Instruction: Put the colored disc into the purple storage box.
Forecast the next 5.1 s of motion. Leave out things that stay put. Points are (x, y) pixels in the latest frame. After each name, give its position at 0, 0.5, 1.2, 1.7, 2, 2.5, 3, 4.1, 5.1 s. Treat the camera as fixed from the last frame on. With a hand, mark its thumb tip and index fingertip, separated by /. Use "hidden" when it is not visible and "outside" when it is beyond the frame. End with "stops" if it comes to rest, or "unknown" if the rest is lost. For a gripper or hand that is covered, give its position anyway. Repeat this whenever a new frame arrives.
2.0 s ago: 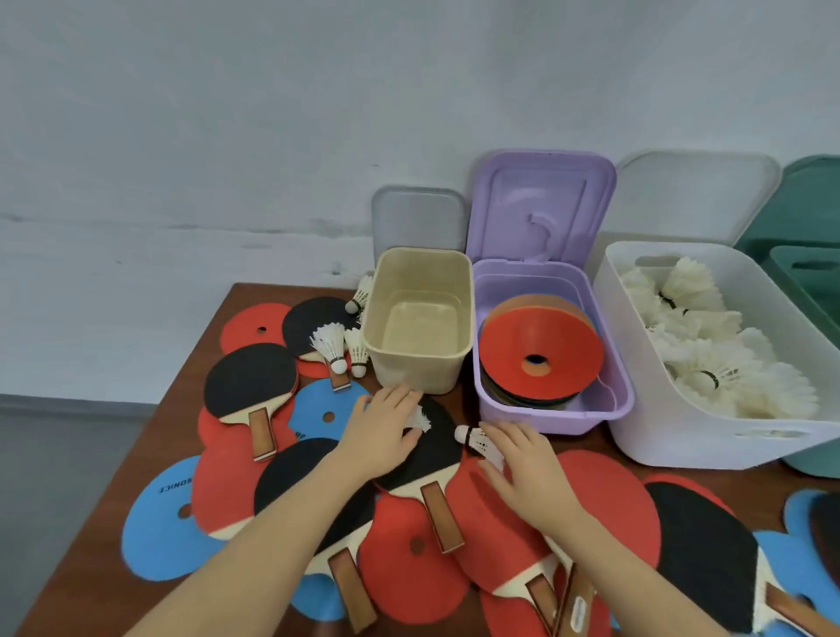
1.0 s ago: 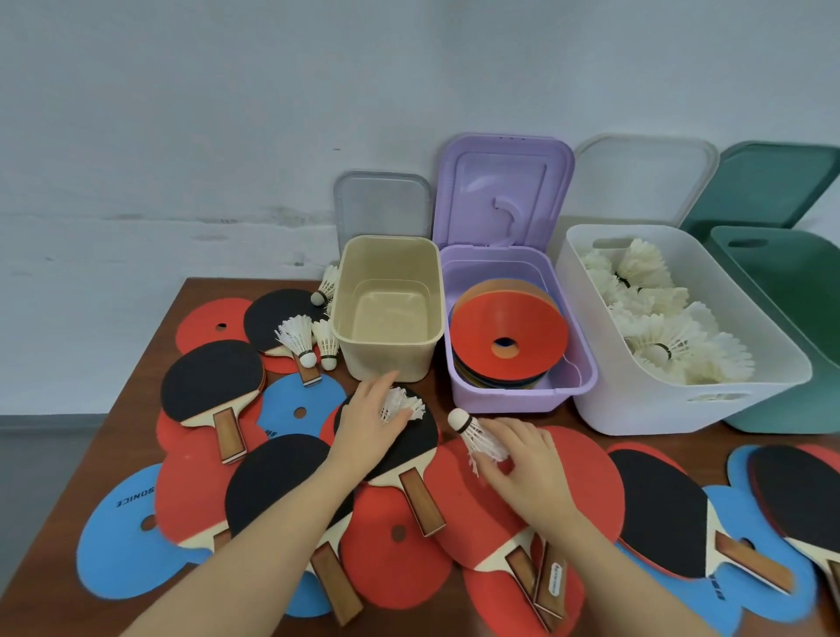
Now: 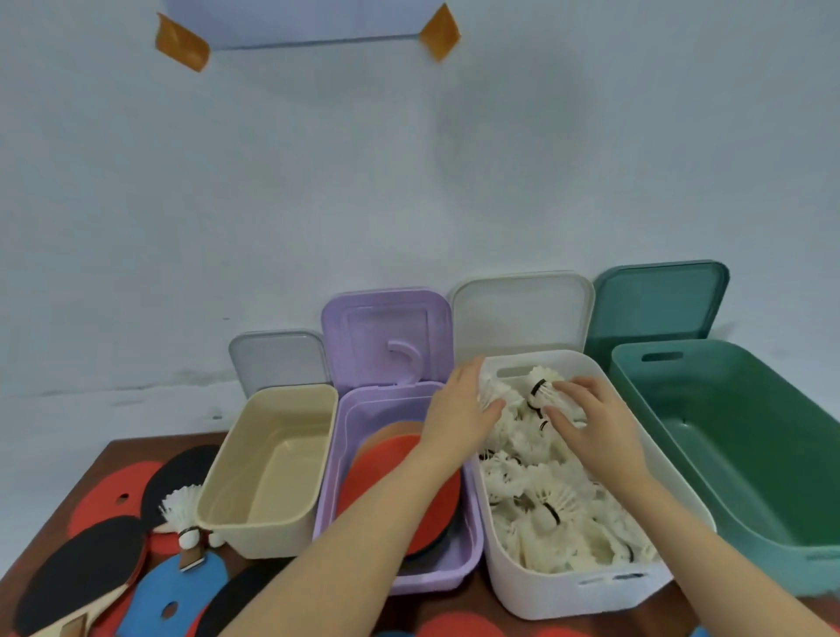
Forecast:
white shuttlecock: (550, 393) (542, 437) hidden hidden hidden hidden hidden hidden hidden
white shuttlecock: (182, 512) (182, 512) (182, 512) (182, 512) (182, 512) (162, 528) (108, 505) (84, 496) (412, 415)
white shuttlecock: (217, 512) (217, 512) (217, 512) (217, 512) (217, 512) (217, 512) (216, 498) (169, 495) (487, 413)
left hand: (503, 396)/(483, 350) (523, 446)/(520, 393) (350, 453)/(348, 414) (147, 500)/(158, 467) (151, 527)/(170, 484) (134, 522)/(152, 494) (85, 492)/(108, 469) (61, 487)/(79, 459) (399, 401)/(406, 381)
right hand: (549, 409)/(556, 388) (558, 435)/(551, 411) (434, 453)/(419, 430) (216, 486)/(218, 464) (154, 531)/(176, 507) (148, 535)/(159, 509) (150, 521)/(189, 479) (129, 507)/(146, 468) (463, 421)/(475, 381)

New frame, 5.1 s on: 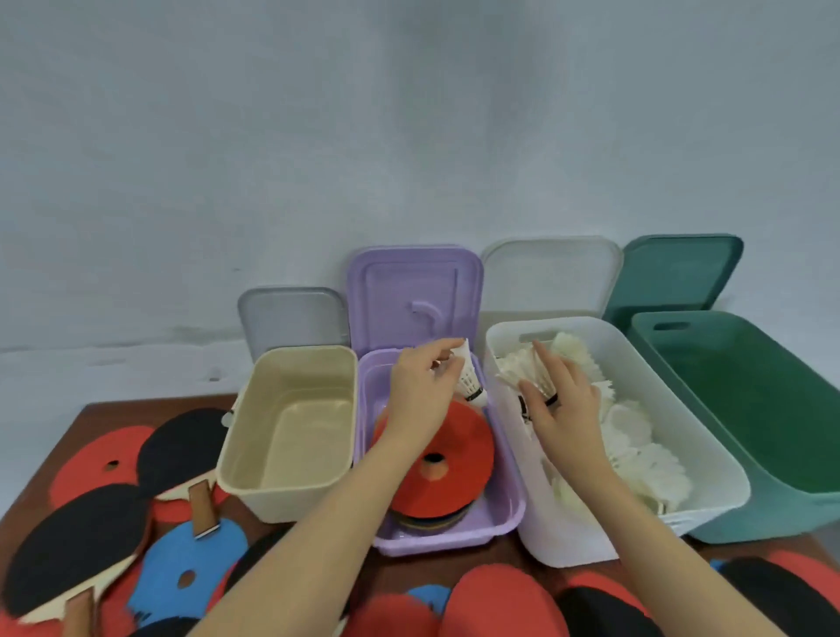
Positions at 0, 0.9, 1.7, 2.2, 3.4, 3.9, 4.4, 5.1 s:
white shuttlecock: (248, 398) (248, 398) (248, 398) (248, 398) (240, 387) (154, 440) (147, 437) (94, 424)
worn white shuttlecock: (246, 431) (246, 431) (246, 431) (246, 431) (241, 420) (166, 467) (200, 467) (193, 468)
left hand: (456, 360)/(462, 339) (523, 345)/(522, 340) (242, 408)/(254, 404) (112, 413)/(135, 393) (227, 399)/(237, 367) (135, 458)/(150, 416) (134, 450)/(142, 409) (81, 450)/(76, 384)
right hand: (524, 381)/(533, 342) (561, 361)/(554, 343) (326, 414)/(330, 406) (147, 436)/(162, 407) (205, 449)/(231, 416) (141, 468)/(154, 470) (174, 481)/(186, 453) (154, 496)/(166, 450)

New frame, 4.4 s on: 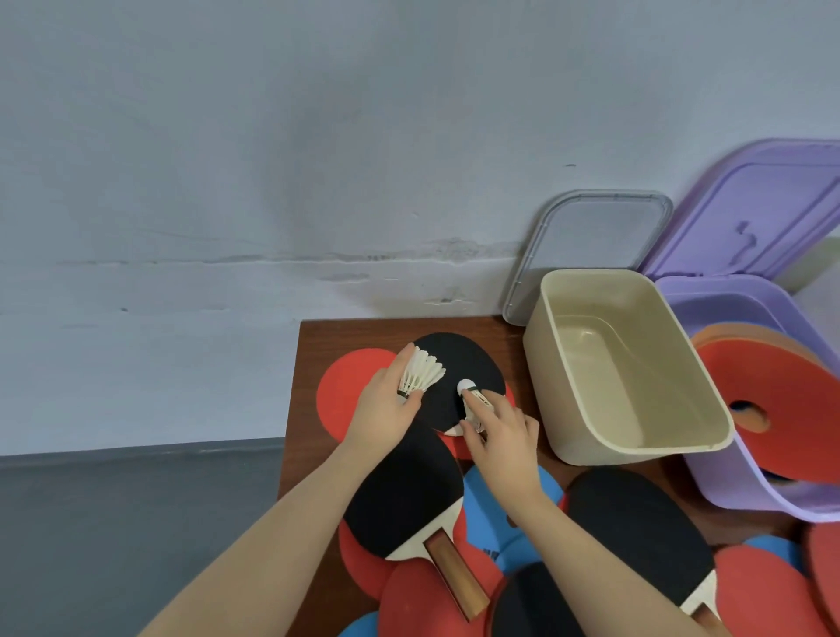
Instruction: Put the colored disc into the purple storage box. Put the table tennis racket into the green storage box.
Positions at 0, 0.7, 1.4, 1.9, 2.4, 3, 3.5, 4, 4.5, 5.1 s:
white shuttlecock: (420, 372) (638, 430) outside outside outside hidden hidden hidden hidden hidden
worn white shuttlecock: (474, 405) (699, 468) outside outside hidden hidden hidden hidden hidden hidden
left hand: (417, 388)/(411, 340) (590, 435)/(597, 351) outside outside outside outside outside outside outside outside
right hand: (467, 423)/(467, 391) (693, 496)/(668, 433) outside outside outside outside outside outside outside outside

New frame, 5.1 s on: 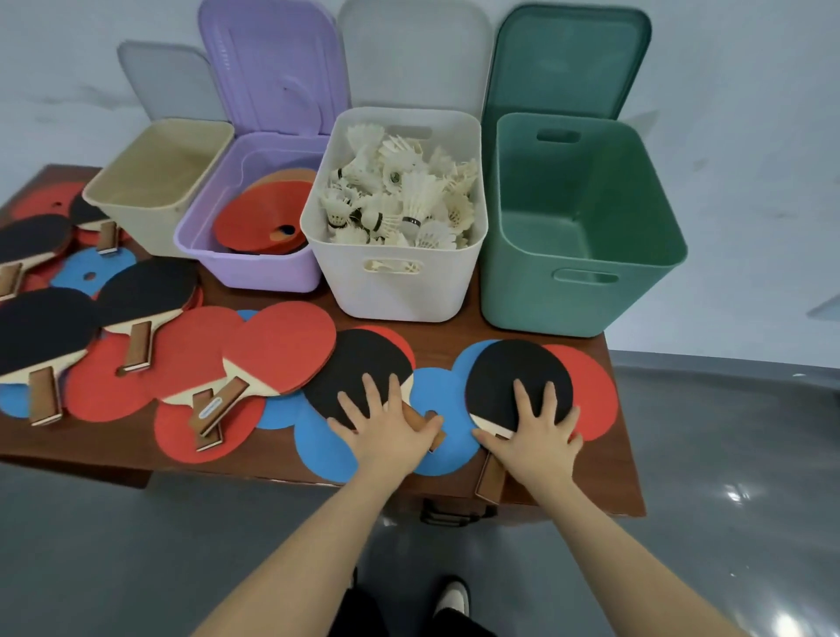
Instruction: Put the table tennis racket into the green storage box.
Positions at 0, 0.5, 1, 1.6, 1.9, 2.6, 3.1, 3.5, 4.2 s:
black-faced table tennis racket: (361, 373) (359, 378) (349, 393) (348, 391) (351, 394) (362, 389) (387, 205) (469, 98) (534, 97)
black-faced table tennis racket: (517, 389) (521, 391) (474, 396) (475, 394) (486, 395) (506, 402) (526, 223) (584, 137) (572, 207)
left hand: (438, 411)/(390, 371) (435, 412)/(397, 370) (387, 445)/(347, 397) (389, 419)/(334, 386) (390, 419)/(339, 395) (388, 446)/(358, 374) (421, 276)/(382, 208) (506, 158)/(459, 96) (562, 149)/(520, 101)
right hand: (476, 428)/(519, 378) (491, 433)/(525, 387) (446, 448)/(470, 397) (445, 442)/(474, 387) (460, 447)/(486, 396) (458, 460)/(505, 409) (464, 291)/(511, 235) (551, 184)/(581, 139) (600, 121)/(597, 99)

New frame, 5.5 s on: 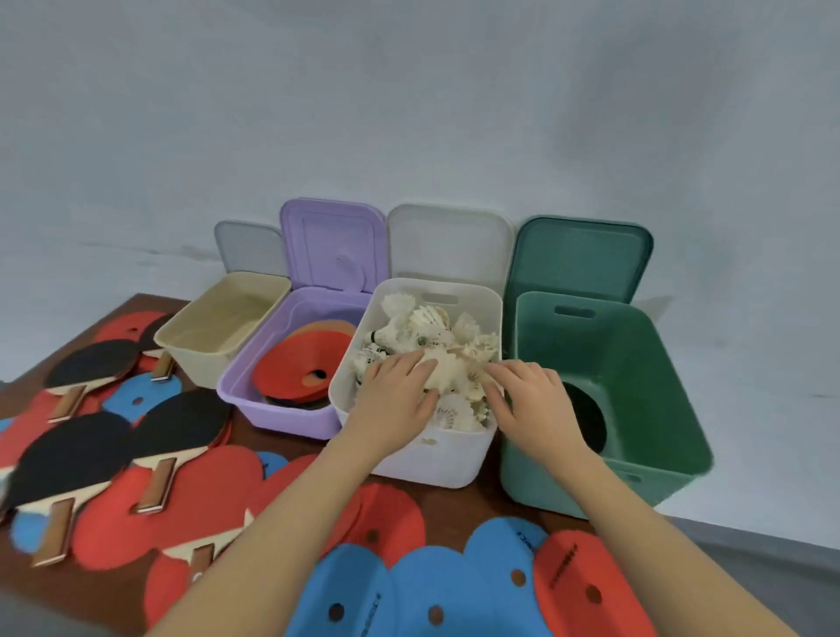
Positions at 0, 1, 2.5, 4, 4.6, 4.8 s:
red-faced table tennis racket: (299, 499) (299, 499) (321, 534) (369, 556) (360, 536) (392, 475)
red-faced table tennis racket: (207, 503) (207, 503) (201, 503) (282, 526) (231, 486) (247, 423)
left hand: (437, 389)/(434, 363) (248, 556)/(252, 509) (219, 548)/(192, 506) (303, 587)/(291, 508) (246, 561)/(252, 475) (283, 494)/(274, 413)
right hand: (487, 383)/(485, 375) (288, 547)/(315, 508) (271, 582)/(323, 531) (306, 616)/(367, 548) (288, 617)/(349, 549) (313, 555)/(379, 489)

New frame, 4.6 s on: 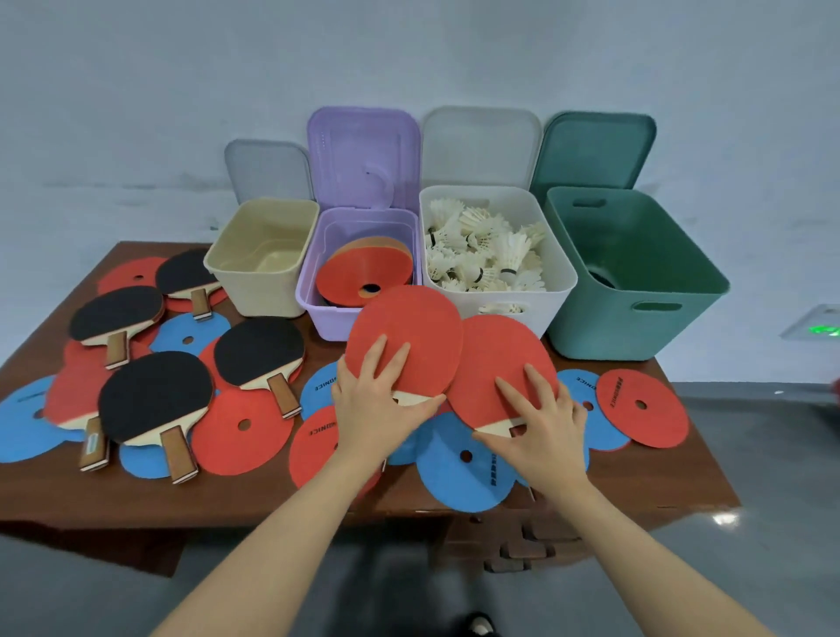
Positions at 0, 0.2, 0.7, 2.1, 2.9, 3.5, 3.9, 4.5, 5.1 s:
red-faced table tennis racket: (500, 374) (535, 313) (642, 205) hidden hidden hidden hidden hidden hidden
red-faced table tennis racket: (406, 344) (430, 279) (550, 168) (638, 232) (635, 250) hidden hidden hidden hidden
black-faced table tennis racket: (155, 398) (155, 398) (155, 398) (155, 398) (155, 398) (155, 398) (155, 398) (160, 390) (271, 381)
black-faced table tennis racket: (259, 352) (259, 352) (259, 352) (259, 352) (259, 352) (259, 352) (259, 352) (259, 349) (362, 382)
left hand: (440, 393)/(404, 342) (472, 330)/(427, 280) (577, 219)/(537, 172) (633, 258)/(615, 236) (484, 240)/(475, 222) (250, 339)/(249, 318) (193, 395)/(146, 375) (197, 400)/(146, 378) (295, 411)/(267, 372)
right hand: (476, 430)/(497, 384) (504, 371)/(530, 324) (618, 252)/(641, 213) (655, 233)/(647, 220) (525, 245)/(513, 236) (315, 314)/(317, 309) (259, 382)/(278, 334) (247, 386)/(269, 349) (343, 424)/(372, 393)

